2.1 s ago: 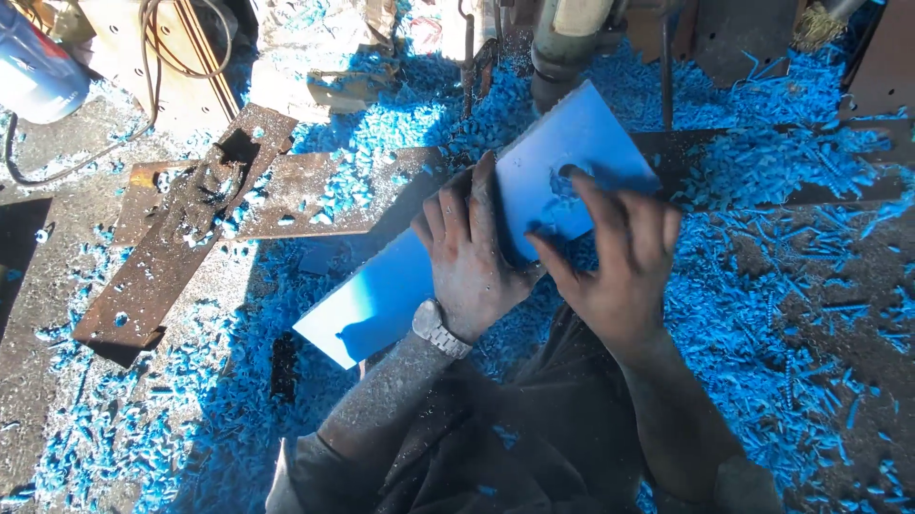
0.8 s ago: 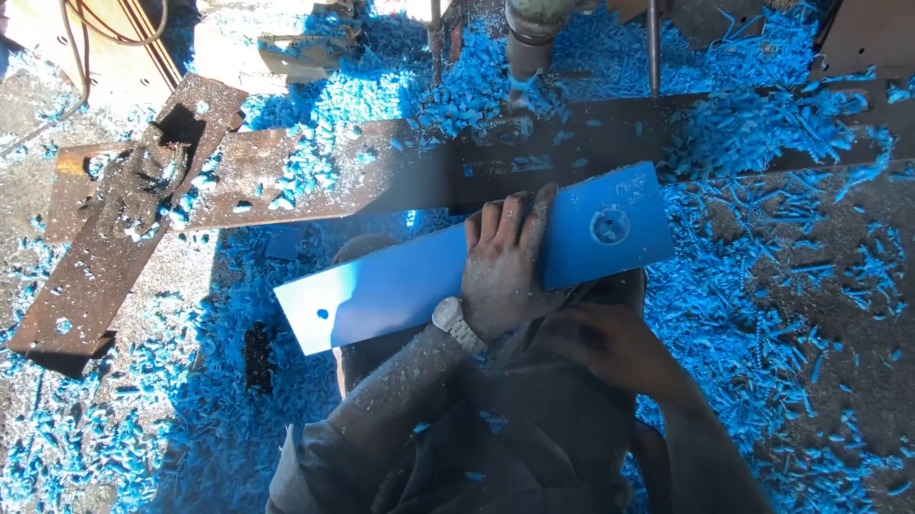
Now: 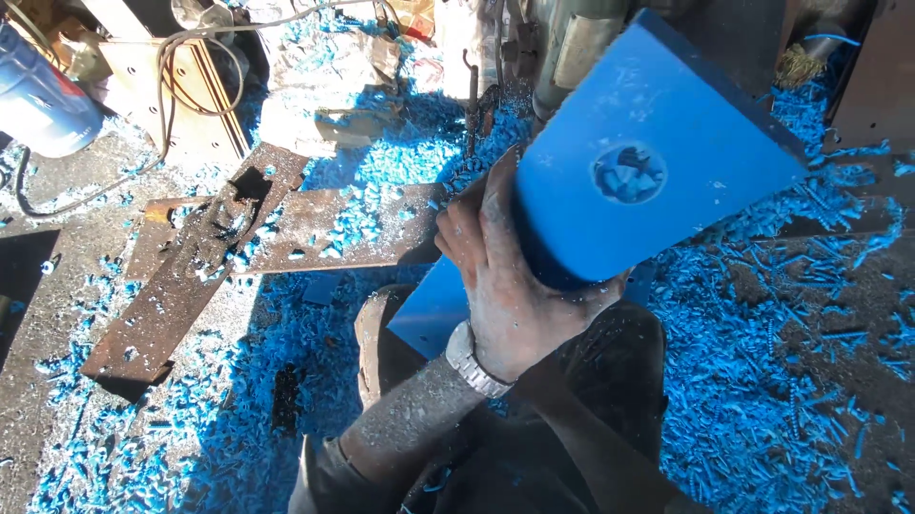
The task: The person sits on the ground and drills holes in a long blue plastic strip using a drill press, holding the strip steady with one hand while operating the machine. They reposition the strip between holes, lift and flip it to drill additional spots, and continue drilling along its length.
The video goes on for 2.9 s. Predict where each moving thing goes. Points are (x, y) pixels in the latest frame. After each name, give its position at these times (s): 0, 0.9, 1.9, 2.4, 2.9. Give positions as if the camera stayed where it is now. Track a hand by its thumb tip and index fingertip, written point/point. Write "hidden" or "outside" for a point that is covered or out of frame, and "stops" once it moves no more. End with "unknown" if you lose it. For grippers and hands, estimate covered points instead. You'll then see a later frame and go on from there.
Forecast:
long blue plastic strip: (550, 221) (429, 347) (458, 261) (461, 256) (449, 274)
drill press feed lever: (657, 116) (657, 116) (657, 116) (657, 116) (757, 81)
left hand: (622, 276)/(518, 154) (462, 376)/(464, 304) (503, 268)/(464, 207) (522, 261)/(478, 194) (530, 249)/(490, 183)
right hand: (490, 355)/(503, 305) (472, 328)/(465, 301) (619, 267)/(628, 254) unknown

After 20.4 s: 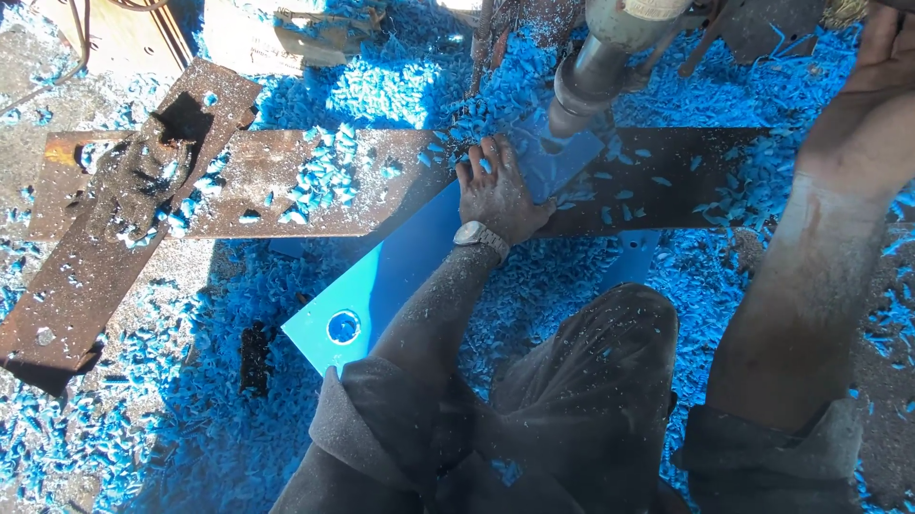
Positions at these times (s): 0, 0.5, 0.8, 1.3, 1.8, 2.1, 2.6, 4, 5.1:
long blue plastic strip: (445, 243) (444, 246) (446, 246) (445, 247) (446, 247) (442, 239) (446, 241) (446, 246) (504, 321)
drill press feed lever: (894, 4) (887, 9) (886, 9) (884, 8) (882, 7) (881, 12) (875, 7) hidden (745, 117)
left hand: (549, 206)/(493, 135) (550, 207)/(494, 138) (552, 210)/(496, 139) (552, 209)/(494, 137) (552, 208)/(495, 137) (551, 205)/(494, 133) (554, 208)/(498, 137) (552, 208)/(497, 138) (621, 354)/(649, 289)

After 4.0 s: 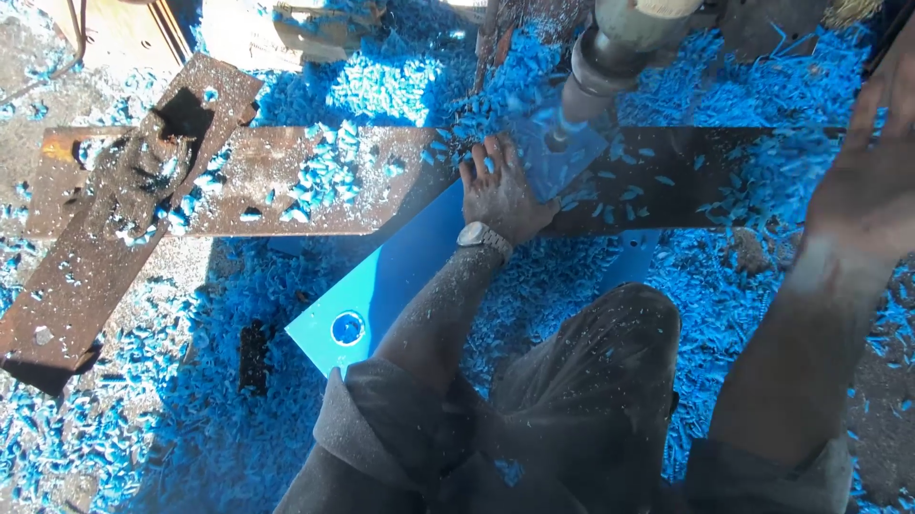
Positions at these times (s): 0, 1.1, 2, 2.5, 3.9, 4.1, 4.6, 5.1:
long blue plastic strip: (448, 243) (506, 317) (516, 312) (508, 312) (509, 312) (509, 313) (508, 312) (847, 336)
left hand: (553, 206)/(499, 136) (621, 350)/(649, 286) (615, 360)/(643, 281) (612, 352)/(635, 278) (606, 356)/(634, 278) (607, 358)/(631, 280) (606, 358)/(631, 284) (872, 405)/outside

